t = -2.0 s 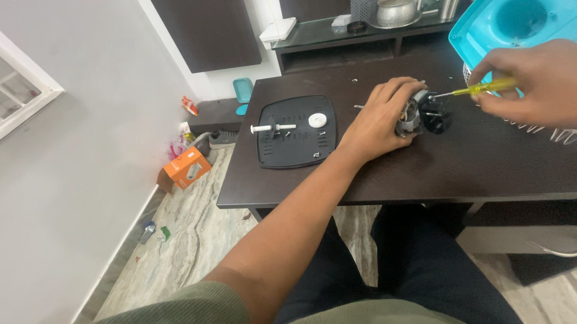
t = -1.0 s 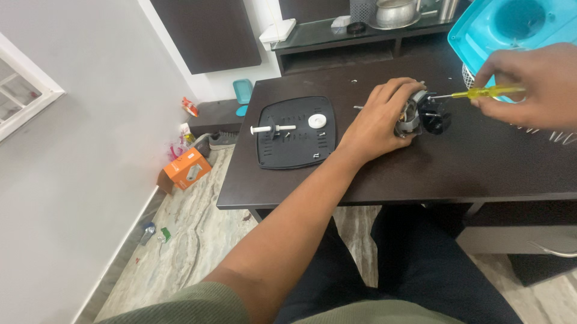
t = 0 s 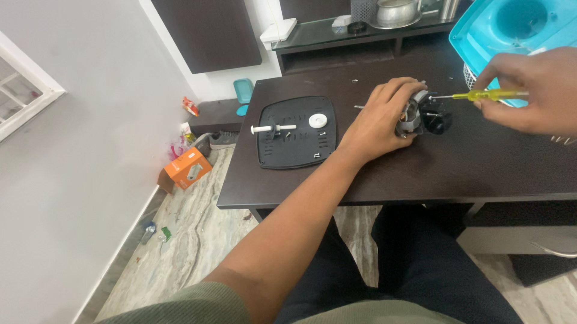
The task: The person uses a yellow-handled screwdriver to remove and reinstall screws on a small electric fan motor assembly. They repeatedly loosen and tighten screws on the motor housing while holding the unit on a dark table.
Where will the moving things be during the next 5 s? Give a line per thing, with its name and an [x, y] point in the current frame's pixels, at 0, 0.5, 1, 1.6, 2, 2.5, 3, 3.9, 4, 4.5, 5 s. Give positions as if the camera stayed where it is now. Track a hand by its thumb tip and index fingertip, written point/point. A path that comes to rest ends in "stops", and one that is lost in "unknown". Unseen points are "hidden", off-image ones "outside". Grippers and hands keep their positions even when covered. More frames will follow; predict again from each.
small electric fan motor: [420, 113] [420, 112] [426, 114] [426, 115] [426, 115] [429, 118] [429, 118] [390, 80] [389, 82] [393, 84] [398, 85]
yellow-handled screwdriver: [478, 95] [480, 92] [485, 87] [484, 90] [483, 93] [484, 88] [479, 91] [464, 41] [446, 46] [443, 56] [451, 54]
left hand: [412, 141]/[426, 87] [420, 138]/[435, 91] [422, 141]/[437, 96] [424, 141]/[437, 96] [423, 141]/[437, 97] [424, 143]/[440, 98] [426, 143]/[440, 98] [413, 99]/[366, 61] [413, 100]/[367, 58] [415, 105]/[376, 60] [416, 107]/[388, 63]
right hand: [485, 111]/[488, 89] [475, 113]/[491, 98] [475, 103]/[486, 89] [482, 106]/[482, 96] [480, 109]/[484, 91] [475, 104]/[490, 85] [475, 81]/[499, 93] [430, 66]/[451, 34] [412, 84]/[431, 37] [416, 83]/[429, 51] [416, 82]/[435, 53]

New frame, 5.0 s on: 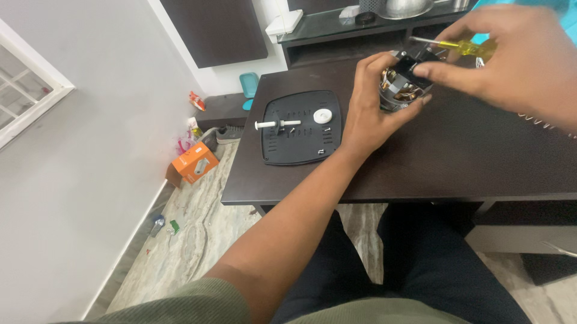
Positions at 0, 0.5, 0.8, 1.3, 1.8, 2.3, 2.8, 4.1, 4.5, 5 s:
small electric fan motor: [406, 80] [421, 90] [424, 92] [425, 95] [426, 97] [427, 106] stops
yellow-handled screwdriver: [462, 47] [478, 40] [482, 52] [482, 60] [469, 67] [486, 77] [482, 81] [490, 86] [481, 86] [488, 78]
left hand: [425, 103]/[395, 57] [432, 115]/[420, 66] [430, 119]/[427, 72] [429, 122]/[432, 76] [430, 124]/[435, 78] [424, 133]/[442, 89] stops
right hand: [424, 77]/[445, 46] [467, 56]/[466, 44] [470, 71]/[469, 52] [472, 82]/[475, 61] [465, 76]/[472, 65] [482, 92]/[486, 78] [481, 90]/[490, 80] [487, 109]/[496, 82] [489, 96]/[504, 90] [481, 96]/[495, 81]

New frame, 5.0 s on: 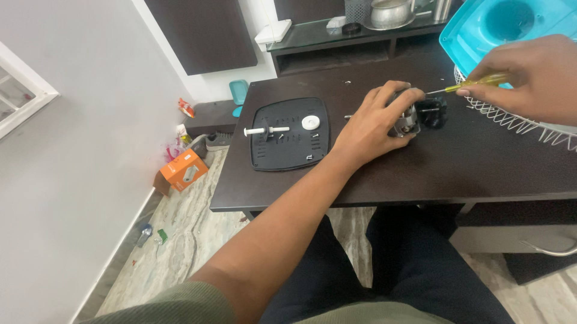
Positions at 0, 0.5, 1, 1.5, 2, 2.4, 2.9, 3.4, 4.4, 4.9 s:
small electric fan motor: [413, 112] [414, 112] [412, 111] [408, 109] [409, 116] [401, 112] [401, 112] [406, 107] [370, 90] [373, 88]
yellow-handled screwdriver: [467, 85] [470, 85] [465, 97] [445, 120] [445, 122] [439, 120] [439, 121] [440, 123] hidden hidden
left hand: [410, 139]/[424, 97] [410, 138]/[424, 95] [404, 134]/[429, 91] [398, 127]/[421, 90] [397, 130]/[422, 95] [333, 127]/[332, 99] [404, 144]/[399, 87] [419, 136]/[414, 84] [397, 102]/[358, 71] [400, 101]/[364, 70]
right hand: [461, 101]/[473, 87] [464, 98]/[475, 79] [476, 107]/[484, 94] [439, 132]/[450, 111] [437, 136]/[445, 105] [435, 137]/[441, 104] [435, 137]/[442, 109] [428, 132]/[433, 106] [419, 109]/[413, 102] [413, 112]/[417, 101]

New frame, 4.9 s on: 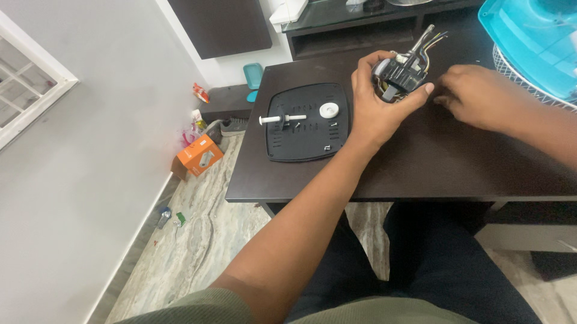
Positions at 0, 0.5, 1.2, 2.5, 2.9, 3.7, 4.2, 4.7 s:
small electric fan motor: [399, 76] [396, 75] [390, 74] [428, 89] [421, 91] [418, 97] stops
small metal screw: hidden hidden [424, 63] [430, 60] [381, 90] [306, 136] hidden hidden
left hand: [430, 91]/[390, 55] [408, 79]/[383, 58] [408, 76]/[378, 55] [442, 131]/[436, 60] [445, 126]/[410, 59] [310, 137]/[309, 126] [291, 147]/[291, 130] [292, 149]/[289, 130]
right hand: [442, 101]/[447, 88] [443, 72]/[444, 63] [435, 69]/[430, 58] [437, 65]/[434, 53] [422, 75]/[418, 65] [322, 141]/[311, 134] [327, 136]/[326, 130] [335, 128]/[326, 120]

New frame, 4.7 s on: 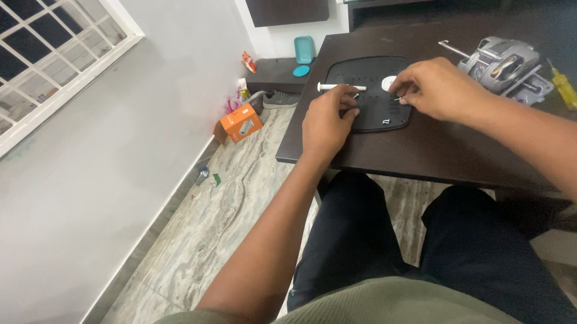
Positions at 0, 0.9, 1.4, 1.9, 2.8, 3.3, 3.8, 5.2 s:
small electric fan motor: [505, 70] [505, 70] [505, 70] [511, 63] [510, 66] [509, 63] [511, 52] [487, 40]
left hand: [356, 112]/[356, 92] [480, 126]/[501, 58] [545, 102]/[541, 42] [535, 92]/[532, 44] [524, 107]/[536, 43] [520, 101]/[524, 42] [542, 78]/[528, 25] [524, 50]/[485, 17]
right hand: [403, 97]/[393, 88] [576, 81]/[576, 76] outside [556, 76]/[553, 71] [545, 85]/[530, 65] [550, 86]/[528, 52] [567, 77]/[553, 55] [557, 58]/[556, 41]

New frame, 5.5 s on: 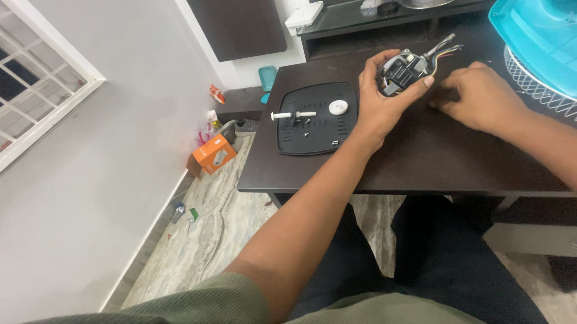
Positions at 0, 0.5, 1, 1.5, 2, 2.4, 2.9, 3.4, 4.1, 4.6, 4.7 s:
small electric fan motor: [403, 73] [410, 79] [419, 90] [421, 87] [427, 91] [426, 91] [429, 93] [425, 93] [412, 87] [412, 84] [407, 84]
left hand: [430, 83]/[397, 54] [436, 96]/[405, 56] [435, 121]/[422, 71] [439, 122]/[430, 67] [441, 127]/[420, 93] [436, 125]/[422, 103] [434, 127]/[436, 90] [433, 126]/[434, 93] [426, 120]/[413, 64] [438, 116]/[412, 63] [434, 118]/[404, 68]
right hand: [436, 107]/[441, 95] [443, 110]/[444, 100] [442, 115]/[448, 100] [446, 112]/[446, 100] [441, 118]/[452, 100] [448, 115]/[449, 97] [444, 113]/[452, 100] [450, 109]/[448, 94] [452, 101]/[445, 93] [448, 94]/[439, 85] [449, 92]/[439, 83]

